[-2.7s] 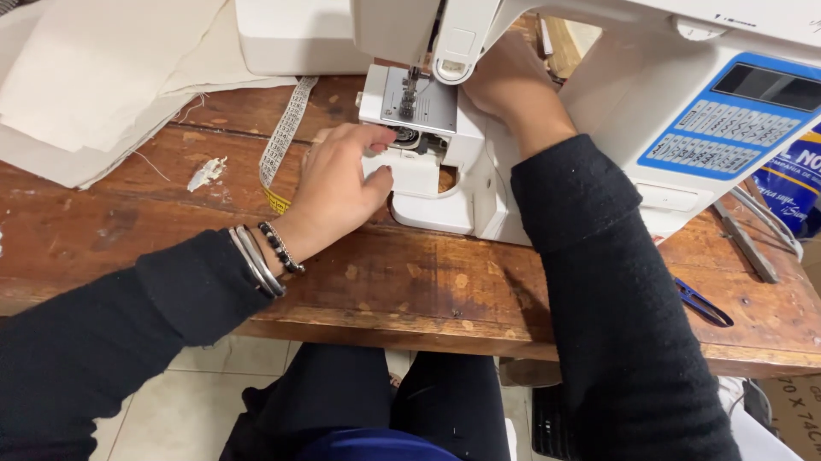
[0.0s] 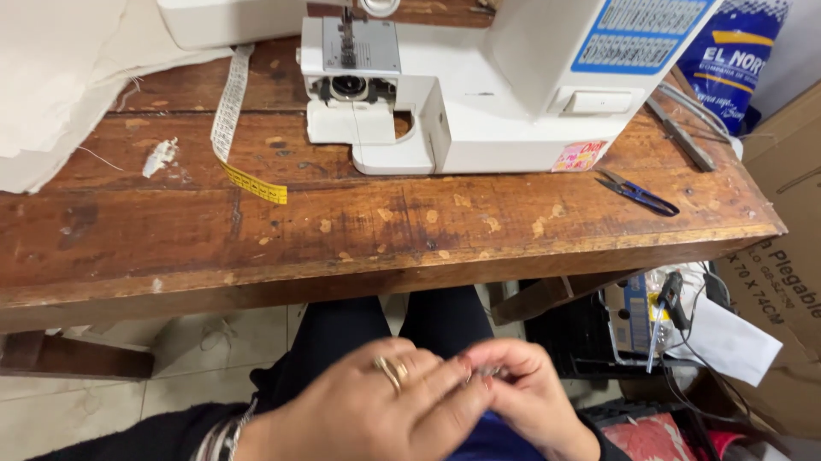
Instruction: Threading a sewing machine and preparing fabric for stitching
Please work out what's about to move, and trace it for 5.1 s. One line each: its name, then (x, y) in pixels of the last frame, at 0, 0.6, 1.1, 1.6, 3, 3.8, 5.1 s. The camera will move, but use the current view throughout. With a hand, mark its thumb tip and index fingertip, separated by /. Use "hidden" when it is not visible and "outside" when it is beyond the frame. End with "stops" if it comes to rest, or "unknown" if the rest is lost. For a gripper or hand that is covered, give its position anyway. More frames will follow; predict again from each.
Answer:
metal bobbin case: (482, 373) (400, 352) (311, 254) (215, 146) hidden hidden hidden
small bobbin with white thread: (494, 371) (580, 257) (708, 253) hidden (286, 76) (291, 86) hidden
left hand: (461, 399)/(477, 380) (401, 363)/(417, 316) unknown
right hand: (479, 387)/(472, 362) (600, 262)/(575, 244) (728, 273)/(717, 249) unknown

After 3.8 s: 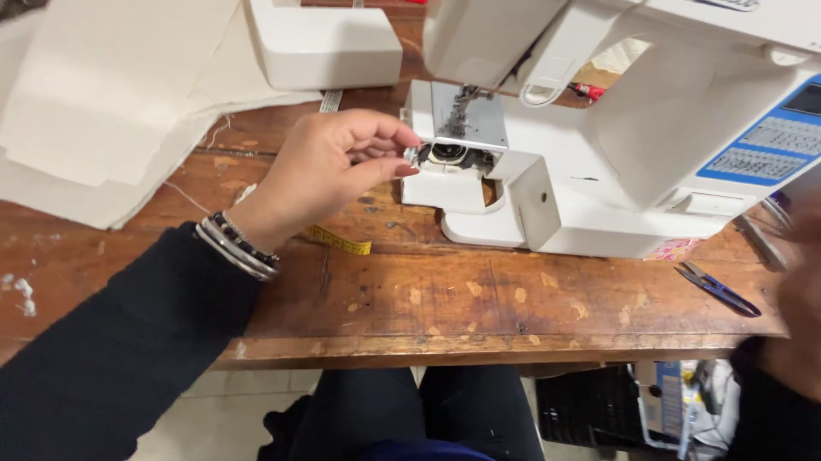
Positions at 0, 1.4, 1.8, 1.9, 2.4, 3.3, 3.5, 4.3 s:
small bobbin with white thread: (412, 156) hidden hidden hidden hidden (424, 186) (414, 158) (348, 81)

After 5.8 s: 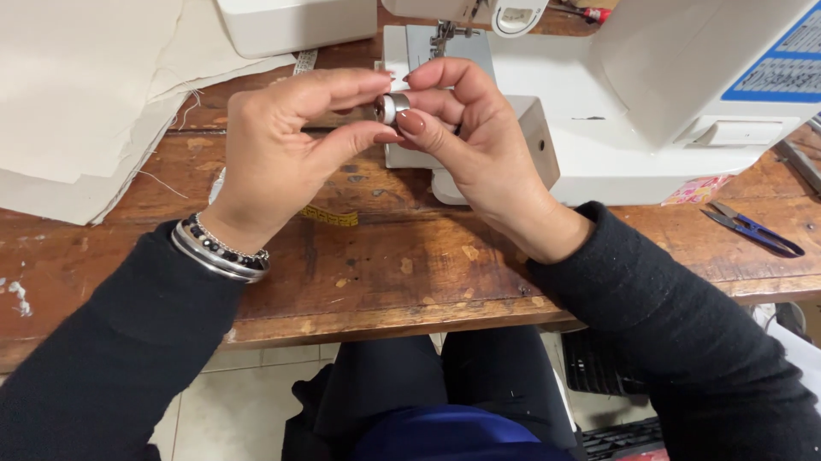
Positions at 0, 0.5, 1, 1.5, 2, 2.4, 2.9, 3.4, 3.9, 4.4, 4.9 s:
metal bobbin case: (400, 106) (393, 111) (404, 128) (365, 96) (357, 98) (348, 82) (335, 56) (389, 77) (432, 93) (467, 107) (448, 107)
small bobbin with white thread: (386, 110) (390, 108) (406, 127) hidden hidden hidden hidden hidden hidden hidden hidden
left hand: (395, 129)/(387, 83) (392, 120)/(392, 82) (406, 149)/(407, 95) (381, 115)/(371, 79) (374, 111)/(366, 75) (348, 86)/(361, 66) (334, 67)/(337, 40) (399, 138)/(408, 124) (477, 109)/(474, 126) (459, 110)/(448, 123) (444, 105)/(396, 65)
right hand: (409, 117)/(413, 84) (407, 124)/(402, 100) (424, 102)/(394, 65) (406, 119)/(398, 104) (402, 126)/(388, 125) (404, 127)/(389, 130) (356, 262)/(335, 249) (381, 356)/(374, 308) (386, 338)/(385, 291) (381, 326)/(379, 283) (378, 325)/(386, 287)

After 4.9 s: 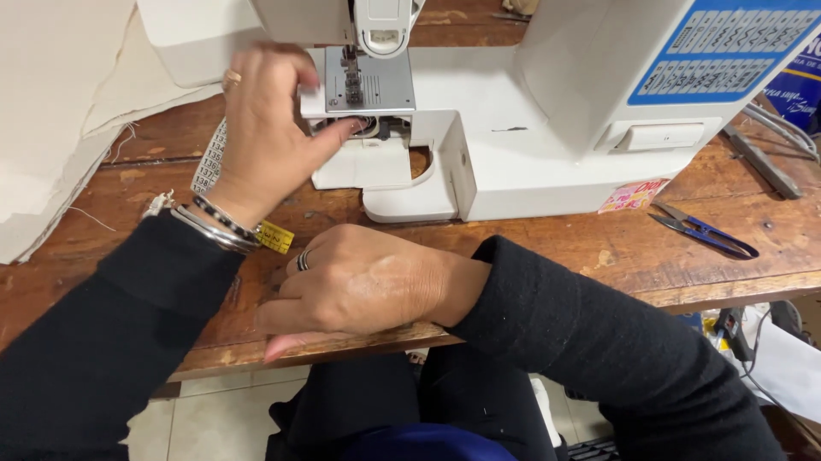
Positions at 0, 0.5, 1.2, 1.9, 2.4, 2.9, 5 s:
left hand: (367, 123)/(309, 86) (368, 117)/(347, 57) (296, 58)/outside outside outside outside (329, 90)/(314, 78)
right hand: (266, 357)/(287, 314) (267, 349)/(277, 310) (265, 340)/(266, 305) (467, 137)/(580, 127) (675, 138)/(674, 115) (627, 149)/(621, 142) outside

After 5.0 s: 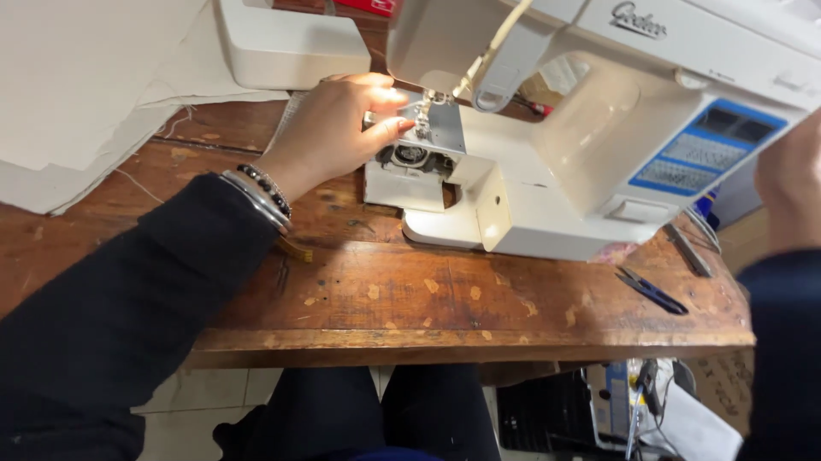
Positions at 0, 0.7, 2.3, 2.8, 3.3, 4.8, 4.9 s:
white needle thread: (413, 108) (450, 153) (414, 92) (412, 94) (415, 96) (422, 93) (421, 93)
left hand: (414, 126)/(401, 114) (440, 206)/(416, 234) (411, 121)/(383, 136) (410, 121)/(385, 145) (413, 126)/(395, 145) (415, 121)/(397, 135) (415, 121)/(397, 135)
right hand: (772, 91)/(769, 68) (781, 139)/(732, 128) unknown

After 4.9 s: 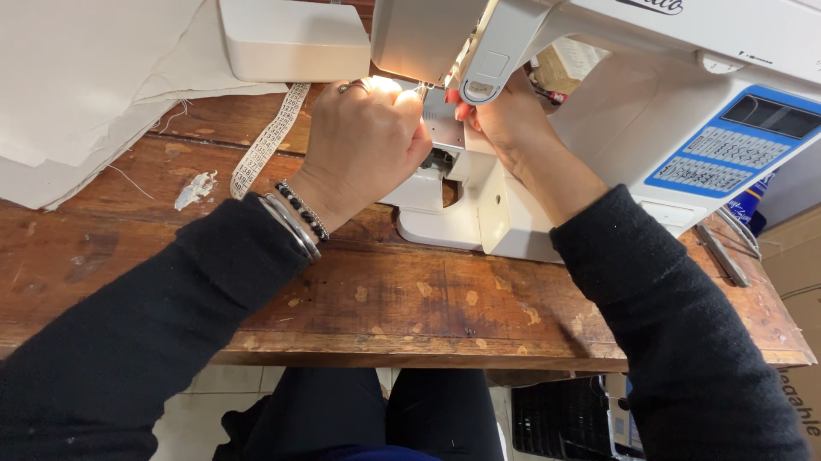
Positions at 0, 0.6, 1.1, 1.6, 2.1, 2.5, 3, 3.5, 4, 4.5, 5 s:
blue thread snips: (682, 305) (682, 305) (682, 305) (682, 305) (682, 305) (682, 305) (682, 305) (682, 305) (682, 305) (660, 294) (520, 268)
white needle thread: (418, 90) (420, 90) (420, 90) (419, 90) (415, 91) (413, 90) (422, 119) (432, 151) (499, 273) (459, 212) (415, 143)
left hand: (412, 119)/(394, 135) (415, 119)/(396, 134) (412, 120)/(394, 134) (412, 114)/(393, 133) (416, 115)/(391, 135) (410, 123)/(391, 133) (468, 188)/(448, 174) (485, 245)/(469, 250) (464, 256)/(490, 260) (475, 229)/(464, 235) (473, 213)/(468, 216)
right hand: (469, 89)/(459, 75) (471, 86)/(457, 80) (472, 88)/(458, 84) (474, 90)/(461, 82) (472, 86)/(458, 77) (472, 91)/(458, 80) (474, 101)/(452, 114) (520, 257)/(512, 256) (521, 293)/(513, 290) (683, 320)/(690, 313) (532, 283)/(543, 318)

